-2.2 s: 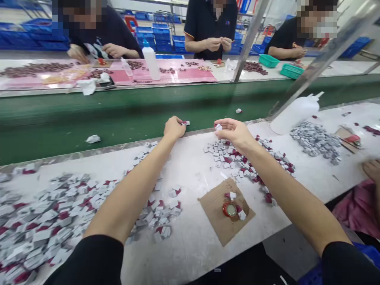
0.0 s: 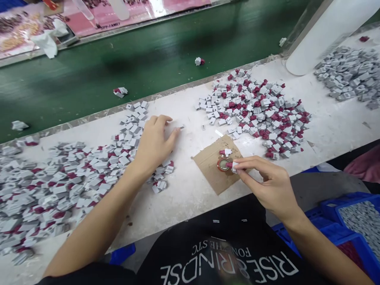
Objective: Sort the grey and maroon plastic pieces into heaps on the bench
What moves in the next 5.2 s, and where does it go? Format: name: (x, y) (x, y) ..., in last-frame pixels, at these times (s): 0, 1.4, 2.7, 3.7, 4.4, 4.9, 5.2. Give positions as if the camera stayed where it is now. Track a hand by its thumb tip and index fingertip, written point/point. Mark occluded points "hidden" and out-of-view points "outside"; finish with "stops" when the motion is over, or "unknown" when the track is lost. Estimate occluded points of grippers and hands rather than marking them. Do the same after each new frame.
grey and maroon plastic piece: (233, 166) (241, 165) (229, 137) (79, 63) (104, 63) stops
grey and maroon plastic piece: (199, 61) (199, 61) (199, 61) (147, 61) (195, 63) (248, 93) (280, 79)
small grey plastic cap: hidden (212, 130) (220, 135) (75, 66) (102, 65) stops
left hand: (178, 129)/(175, 123) (213, 137)/(200, 131) (233, 145)/(222, 134) (114, 82)/(103, 79) (136, 94)/(126, 89) (141, 107)/(139, 105) (147, 105)/(146, 104)
right hand: (238, 169)/(233, 170) (240, 166)/(238, 168) (229, 138)/(228, 131) (147, 65)/(146, 66) (201, 66)/(192, 66) (243, 96)/(244, 98) (269, 81)/(263, 85)

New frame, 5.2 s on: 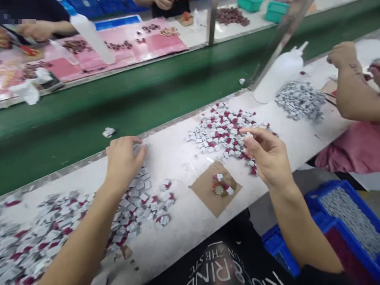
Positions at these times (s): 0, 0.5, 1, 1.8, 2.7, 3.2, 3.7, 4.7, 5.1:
grey and maroon plastic piece: (247, 135) (248, 187) (245, 183) (234, 206) (227, 200) (231, 190) (225, 191) (141, 119) (121, 131)
grey and maroon plastic piece: (242, 81) (242, 81) (242, 81) (242, 81) (242, 81) (242, 81) (242, 81) (167, 112) (192, 134)
small grey plastic cap: hidden hidden hidden (225, 217) (213, 207) (218, 196) (219, 191) (136, 120) (120, 133)
left hand: (144, 149)/(142, 147) (126, 144)/(120, 141) unknown
right hand: (240, 137)/(237, 135) (252, 181)/(248, 176) (248, 181)/(247, 179) (236, 198)/(235, 199) (231, 196)/(229, 197) (232, 184)/(233, 182) (225, 184)/(225, 183) (168, 117)/(164, 113) (190, 134)/(187, 129)

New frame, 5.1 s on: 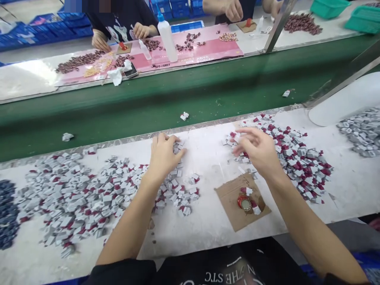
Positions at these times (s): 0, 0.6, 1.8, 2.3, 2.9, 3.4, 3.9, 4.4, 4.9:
grey and maroon plastic piece: (237, 137) (279, 215) (259, 195) (244, 198) (240, 196) (256, 190) (260, 188) (214, 126) (183, 113)
grey and maroon plastic piece: (286, 93) (286, 93) (286, 93) (286, 93) (286, 93) (286, 93) (286, 93) (286, 93) (197, 107)
small grey plastic cap: hidden (197, 154) (237, 188) (229, 190) (230, 188) (256, 202) (261, 188) (211, 126) (180, 113)
left hand: (183, 147)/(180, 142) (194, 154)/(194, 146) (227, 179)/(223, 169) (223, 175)/(219, 171) (224, 177)/(219, 175) (246, 182)/(243, 177) (245, 183)/(246, 179) (213, 130)/(212, 130) (182, 117)/(181, 116)
right hand: (236, 136)/(234, 132) (278, 214)/(274, 210) (252, 194)/(255, 188) (242, 193)/(238, 189) (239, 191)/(235, 189) (254, 181)/(253, 176) (245, 182)/(245, 178) (232, 130)/(229, 125) (200, 111)/(194, 109)

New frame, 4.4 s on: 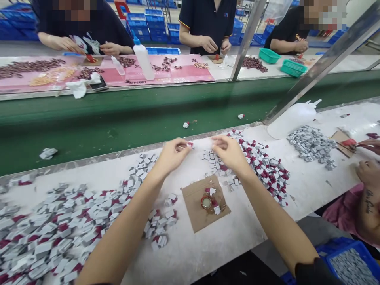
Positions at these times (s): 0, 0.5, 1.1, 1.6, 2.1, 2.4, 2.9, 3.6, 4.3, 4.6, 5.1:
grey and maroon plastic piece: (189, 146) (159, 131) (44, 170) stops
grey and maroon plastic piece: (186, 124) (174, 125) (210, 194) (214, 210) (216, 210) (225, 189) (219, 187) (184, 144) (175, 131) (159, 147) (159, 147)
grey and maroon plastic piece: (240, 116) (240, 116) (240, 116) (240, 116) (240, 116) (240, 116) (240, 116) (240, 116) (200, 129) (207, 159) (215, 208)
small grey plastic cap: (186, 146) (156, 132) (41, 171) stops
small grey plastic cap: hidden hidden hidden hidden (189, 177) (207, 183) (210, 186) (181, 145) (172, 131) (157, 148) (157, 148)
left hand: (190, 147)/(190, 147) (159, 135)/(158, 134) (165, 162)/(169, 158) (183, 167)/(182, 174) (191, 178)/(190, 173) (212, 182)/(209, 175) (217, 184)/(216, 179) (186, 146)/(186, 144) (178, 133)/(178, 129) (206, 165)/(209, 160) (207, 205)/(210, 199)
right hand: (209, 147)/(206, 141) (178, 129)/(172, 127) (218, 193)/(216, 190) (220, 207)/(215, 209) (219, 204)/(215, 204) (227, 182)/(225, 180) (222, 182)/(222, 178) (199, 136)/(195, 130) (198, 124)/(200, 127) (208, 157)/(207, 157) (221, 211)/(217, 212)

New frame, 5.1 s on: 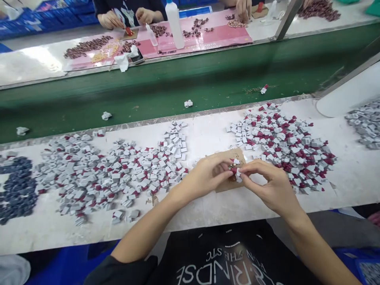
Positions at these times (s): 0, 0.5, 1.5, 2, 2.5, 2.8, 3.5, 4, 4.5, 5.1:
grey and maroon plastic piece: (237, 173) (241, 174) (241, 171) (256, 151) (262, 146) (261, 146) (181, 92) (197, 95) (189, 102) (189, 102)
grey and maroon plastic piece: (264, 89) (264, 89) (264, 89) (264, 89) (264, 89) (264, 89) (198, 99) (230, 119) (257, 159) (241, 173)
small grey plastic cap: hidden hidden (212, 137) (244, 145) (252, 143) (255, 144) (176, 89) (194, 96) (187, 103) (187, 103)
left hand: (229, 167)/(233, 164) (177, 140)/(178, 140) (197, 135)/(199, 136) (231, 151)/(225, 140) (246, 153)/(240, 147) (248, 154)/(242, 149) (187, 109)/(181, 105) (203, 106)/(198, 102) (183, 128)/(185, 125) (229, 155)/(226, 153)
right hand: (243, 174)/(239, 174) (244, 175)/(239, 174) (241, 172)/(237, 172) (252, 156)/(249, 150) (253, 153)/(250, 147) (252, 153)/(250, 149) (199, 103)/(202, 98) (221, 121)/(221, 118) (257, 160)/(256, 155) (243, 175)/(237, 172)

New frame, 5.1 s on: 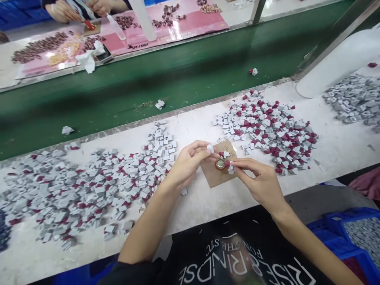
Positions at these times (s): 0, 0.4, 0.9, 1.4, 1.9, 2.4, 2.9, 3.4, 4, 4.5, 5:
grey and maroon plastic piece: (229, 166) (227, 165) (234, 158) (243, 145) (235, 143) (203, 103) (184, 92) (165, 87) stops
grey and maroon plastic piece: (254, 71) (254, 71) (254, 71) (254, 71) (254, 71) (254, 71) (192, 82) (223, 98) (230, 172) (227, 170) (229, 168)
small grey plastic cap: (210, 148) (210, 149) (214, 146) (231, 143) (229, 141) (198, 102) (181, 94) (163, 89) stops
left hand: (216, 149)/(213, 148) (217, 152)/(212, 149) (220, 149)/(215, 146) (235, 147)/(231, 142) (230, 149)/(231, 146) (205, 106)/(200, 105) (185, 89)/(182, 90) (225, 107)/(220, 109) (198, 156)/(197, 144) (167, 145)/(170, 146) (193, 151)/(190, 145)
right hand: (233, 167)/(227, 165) (231, 167)/(224, 166) (235, 159)/(233, 157) (245, 147)/(246, 144) (232, 150)/(231, 147) (204, 107)/(205, 104) (196, 90)/(195, 93) (218, 114)/(219, 111) (235, 168)/(231, 167) (229, 168)/(225, 169) (229, 166)/(224, 167)

